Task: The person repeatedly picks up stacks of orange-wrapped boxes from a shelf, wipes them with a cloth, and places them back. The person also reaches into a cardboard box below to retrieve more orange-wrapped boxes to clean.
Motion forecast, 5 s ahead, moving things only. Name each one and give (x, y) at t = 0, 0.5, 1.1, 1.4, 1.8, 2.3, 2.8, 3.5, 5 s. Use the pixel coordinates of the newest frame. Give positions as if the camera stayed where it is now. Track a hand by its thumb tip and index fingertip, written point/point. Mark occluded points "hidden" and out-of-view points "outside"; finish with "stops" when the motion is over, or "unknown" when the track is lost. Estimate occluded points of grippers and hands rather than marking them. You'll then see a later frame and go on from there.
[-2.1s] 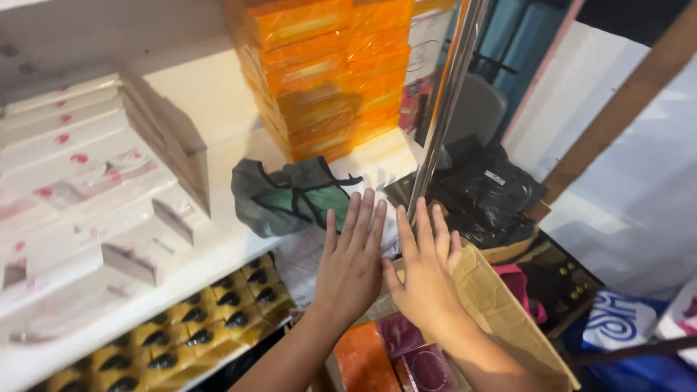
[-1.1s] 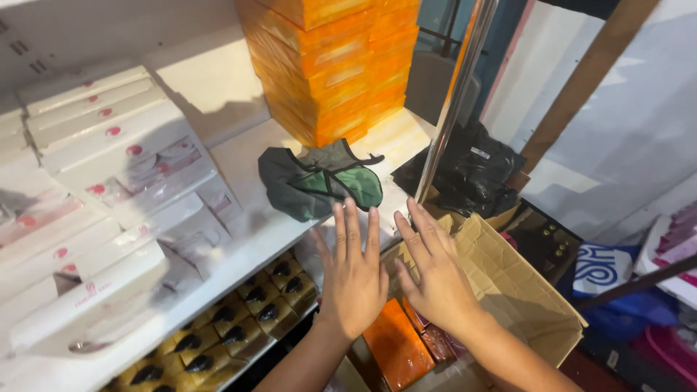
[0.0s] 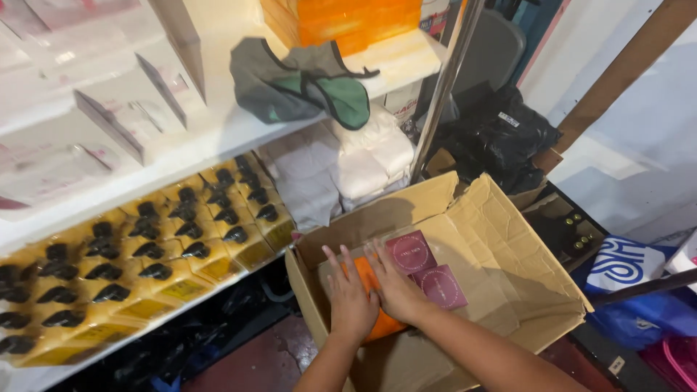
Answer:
gray and green cloth: (300, 85) (300, 85) (300, 85) (300, 85) (300, 85) (300, 85) (300, 85) (300, 85) outside
orange plastic-wrapped pack: (368, 294) (368, 294) (369, 288) (369, 289) (370, 293) (369, 258) (431, 166) outside outside
left hand: (373, 290)/(340, 247) (377, 297)/(343, 273) (378, 284)/(339, 279) (370, 285)/(345, 287) (359, 274)/(328, 290) (355, 258)/(338, 259) (373, 206)/(353, 185) (239, 85)/(251, 77) (360, 67)/(355, 62)
right hand: (379, 291)/(369, 247) (384, 292)/(381, 264) (376, 288)/(382, 260) (373, 288)/(385, 261) (374, 287)/(380, 262) (373, 267)/(374, 232) (415, 206)/(415, 161) (343, 67)/(341, 37) outside

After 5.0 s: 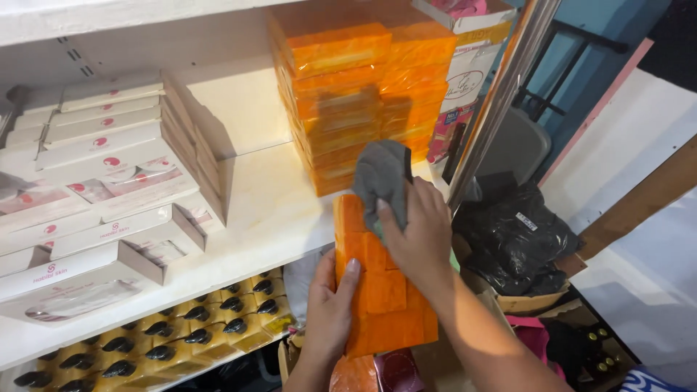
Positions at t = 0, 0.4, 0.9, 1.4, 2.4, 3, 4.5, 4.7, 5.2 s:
gray and green cloth: (383, 180) (390, 170) (397, 318) (448, 241) (379, 235) (372, 222) (305, 199) stops
orange plastic-wrapped pack: (381, 281) (384, 271) (366, 225) (397, 221) (325, 248) (298, 243) (374, 213) (412, 185) (473, 72)
left hand: (353, 263)/(353, 244) (352, 259)/(354, 242) (307, 224)/(324, 210) (433, 245)/(369, 194) (277, 239)/(310, 209) (242, 242)/(277, 210) (300, 201)/(331, 181) (353, 155)/(388, 137) (423, 52)/(399, 28)
right hand: (379, 210)/(389, 182) (387, 185)/(398, 166) (442, 239)/(416, 220) (447, 233)/(411, 215) (381, 267)/(392, 238) (364, 251)/(384, 217) (460, 242)/(413, 230) (476, 217)/(441, 209) (520, 118)/(489, 114)

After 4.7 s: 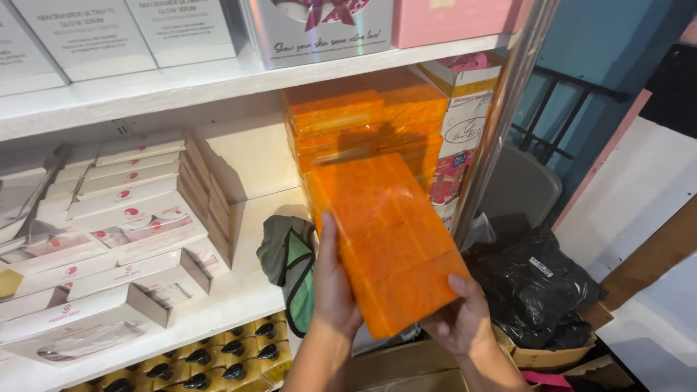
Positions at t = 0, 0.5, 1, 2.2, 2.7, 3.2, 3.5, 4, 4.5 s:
orange plastic-wrapped pack: (389, 242) (440, 143) (437, 115) (432, 97) (432, 97) (436, 94) (433, 92) (428, 87) (426, 90)
left hand: (326, 218)/(362, 199) (388, 130)/(370, 108) (404, 103)/(391, 83) (379, 174)/(371, 117) (379, 173)/(370, 121) stops
right hand: (452, 275)/(423, 262) (486, 184)/(459, 178) (487, 126)/(457, 125) (404, 174)/(446, 125) (402, 167)/(414, 115) (402, 140)/(429, 78) (390, 123)/(402, 104) (393, 98)/(406, 92) (389, 160)/(408, 113)

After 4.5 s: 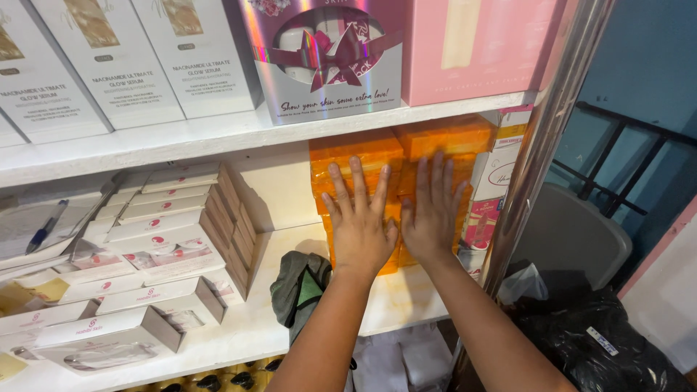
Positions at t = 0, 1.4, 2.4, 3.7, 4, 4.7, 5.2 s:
left hand: (392, 219)/(384, 166) (404, 309)/(387, 266) outside/(364, 358) outside outside outside outside
right hand: (405, 203)/(425, 157) (416, 331)/(413, 280) outside/(396, 375) outside outside outside outside

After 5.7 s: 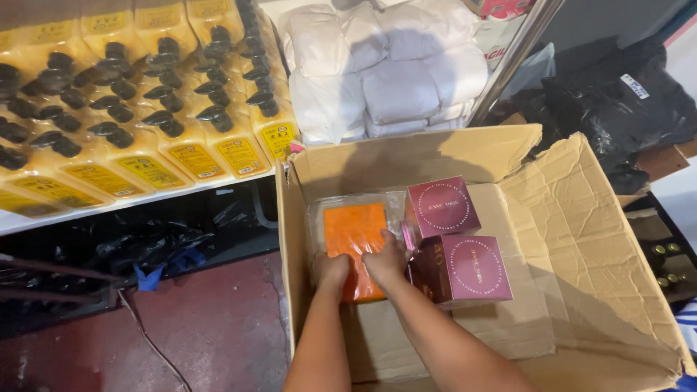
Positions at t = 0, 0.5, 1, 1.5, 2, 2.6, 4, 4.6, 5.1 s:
gray and green cloth: outside outside outside outside outside outside (577, 120) outside outside
left hand: (347, 260)/(330, 256) (341, 235)/(323, 205) (428, 124)/(400, 131) outside outside outside outside unknown
right hand: (366, 258)/(386, 232) (364, 245)/(378, 218) (496, 197)/(538, 108) unknown

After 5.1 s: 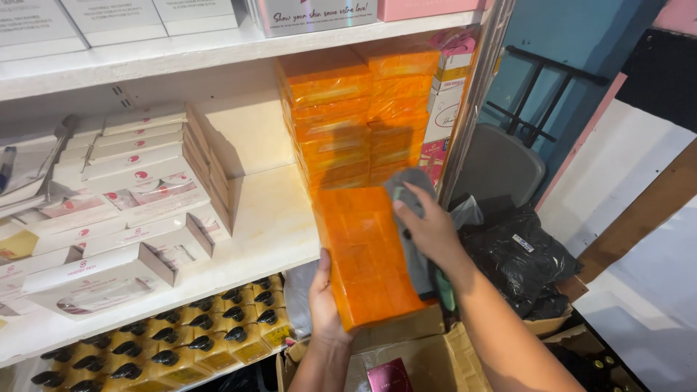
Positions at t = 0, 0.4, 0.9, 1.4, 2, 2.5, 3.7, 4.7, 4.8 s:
gray and green cloth: (416, 223) (400, 238) (386, 228) (369, 200) (364, 195) stops
orange plastic-wrapped pack: (368, 255) (346, 243) (320, 248) (304, 246) (339, 234) (381, 169) (373, 64) (367, 66) (367, 66)
left hand: (322, 252)/(354, 237) (324, 245)/(341, 226) (301, 258)/(313, 236) (264, 264)/(282, 241) (291, 238)/(317, 223) (284, 186)/(332, 170) (323, 82)/(300, 75) (338, 125)/(324, 85) (332, 130)/(324, 83)
right hand: (394, 207)/(399, 184) (385, 268)/(400, 239) (386, 251)/(391, 231) (357, 209)/(377, 182) (394, 185)/(370, 191) (445, 148)/(419, 141) (399, 55)/(396, 63) (382, 109)/(408, 49) (381, 109)/(408, 50)

